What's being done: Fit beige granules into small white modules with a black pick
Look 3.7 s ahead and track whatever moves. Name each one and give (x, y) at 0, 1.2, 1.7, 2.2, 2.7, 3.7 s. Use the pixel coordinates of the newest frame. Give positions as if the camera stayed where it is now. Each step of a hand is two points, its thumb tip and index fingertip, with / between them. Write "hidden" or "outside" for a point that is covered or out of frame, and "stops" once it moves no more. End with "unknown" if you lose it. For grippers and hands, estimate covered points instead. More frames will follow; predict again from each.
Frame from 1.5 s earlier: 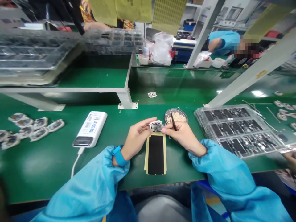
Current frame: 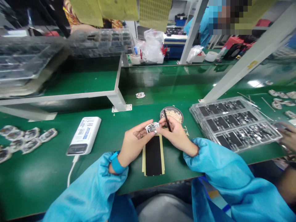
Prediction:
black pick: (167, 120) (161, 116) (164, 116) (161, 124) (159, 122) (163, 126)
small white module: (152, 127) (147, 123) (147, 124) (148, 127) (153, 128) (149, 128)
left hand: (154, 133)/(152, 120) (154, 126)/(152, 121) (152, 128)/(152, 123) (151, 130)/(154, 125) (153, 131)/(155, 127) (152, 131)/(151, 131)
right hand: (156, 130)/(160, 125) (150, 123)/(153, 123) (158, 119)/(158, 120) (156, 129)/(156, 126) (158, 127)/(159, 127) (158, 130)/(157, 128)

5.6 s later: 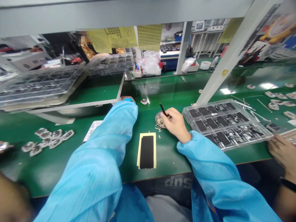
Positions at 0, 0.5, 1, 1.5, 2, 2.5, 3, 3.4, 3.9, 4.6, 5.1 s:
black pick: (164, 112) (156, 123) (154, 126) (153, 126) (154, 126) (158, 123) (159, 125) (158, 126) (158, 126) (159, 122) (233, 102)
small white module: hidden (140, 107) (137, 112) (134, 119) (133, 127) (137, 131) (138, 134) (139, 134) (138, 133) (140, 131) (141, 133)
right hand: (163, 115)/(164, 117) (148, 130)/(150, 126) (145, 132)/(149, 130) (145, 132)/(149, 129) (145, 133)/(149, 130) (150, 128)/(153, 126) (150, 130)/(150, 128) (149, 132)/(149, 130) (149, 133)/(150, 130) (151, 127)/(155, 127) (224, 106)/(227, 105)

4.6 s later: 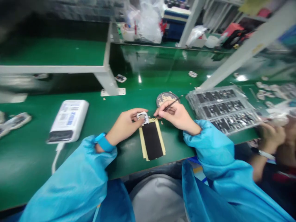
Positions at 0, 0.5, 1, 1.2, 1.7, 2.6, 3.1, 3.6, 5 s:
black pick: (168, 107) (240, 89) (216, 91) (203, 93) (159, 113) (159, 112) (160, 110) (162, 109) (160, 107)
small white module: (143, 118) (142, 121) (146, 125) (147, 127) (149, 129) (147, 118) (147, 116) stops
left hand: (146, 120)/(147, 112) (151, 122)/(148, 115) (154, 124)/(151, 120) (156, 125)/(151, 123) (153, 120)/(153, 122) (142, 111)/(147, 110) (146, 116)/(148, 108) (149, 119)/(147, 107) (150, 117)/(150, 112)
right hand: (160, 113)/(161, 113) (230, 92)/(232, 91) (222, 91)/(226, 91) (195, 97)/(196, 95) (152, 117)/(149, 115) (150, 118)/(154, 123) (152, 115)/(157, 122) (151, 118)/(155, 113) (145, 115)/(154, 115)

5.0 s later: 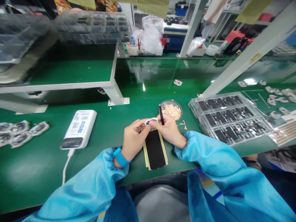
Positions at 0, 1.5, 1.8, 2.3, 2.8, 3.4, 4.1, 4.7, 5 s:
black pick: (161, 115) (159, 123) (158, 123) (178, 105) (180, 102) (160, 120) (162, 118) (162, 126) (163, 126)
small white module: (151, 122) (148, 125) (148, 125) (146, 115) (140, 89) stops
small white module: (178, 82) (178, 82) (178, 82) (178, 82) (178, 82) (144, 106) (137, 131) stops
left hand: (152, 125)/(152, 120) (149, 126)/(152, 122) (149, 127)/(152, 122) (148, 114)/(146, 107) (170, 88)/(163, 79) (149, 113)/(143, 98) (143, 129)/(145, 126) stops
right hand: (147, 124)/(156, 123) (154, 126)/(153, 123) (154, 127)/(153, 125) (174, 106)/(172, 105) (176, 103)/(172, 114) (153, 127)/(153, 123) (154, 124)/(155, 122) (152, 131)/(150, 129) (153, 131)/(152, 128)

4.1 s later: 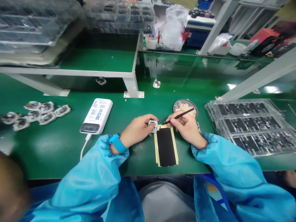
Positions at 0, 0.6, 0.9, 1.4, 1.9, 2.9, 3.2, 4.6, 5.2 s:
black pick: (179, 116) (178, 125) (179, 125) (180, 124) (240, 116) (251, 99) (178, 120) (179, 117) (177, 116)
small white module: (153, 125) (153, 126) (153, 126) (153, 124) (155, 120) (161, 133) (160, 120) (163, 117) (165, 120)
left hand: (156, 124)/(158, 122) (156, 123)/(158, 121) (155, 125)/(159, 120) (157, 125)/(159, 118) (161, 121)/(154, 114) (167, 127)/(163, 129) (159, 119)/(161, 114) (164, 124)/(162, 111) (166, 126)/(165, 115)
right hand: (170, 121)/(170, 119) (166, 128)/(165, 125) (167, 128)/(167, 125) (169, 129)/(169, 128) (232, 111)/(218, 125) (240, 103)/(242, 103) (167, 123)/(164, 121) (166, 120)/(169, 114) (162, 123)/(165, 120)

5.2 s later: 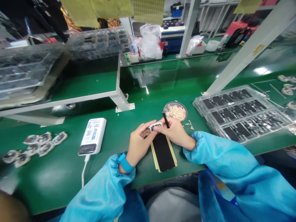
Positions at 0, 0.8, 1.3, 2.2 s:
black pick: (166, 120) (168, 121) (162, 126) (176, 111)
small white module: (155, 126) (154, 127) (152, 127) (150, 105)
left hand: (158, 131)/(156, 121) (155, 131)/(155, 121) (154, 131)/(155, 121) (151, 107)/(148, 102)
right hand: (153, 129)/(156, 126) (157, 128)/(156, 122) (158, 129)/(156, 126) (171, 112)/(172, 112)

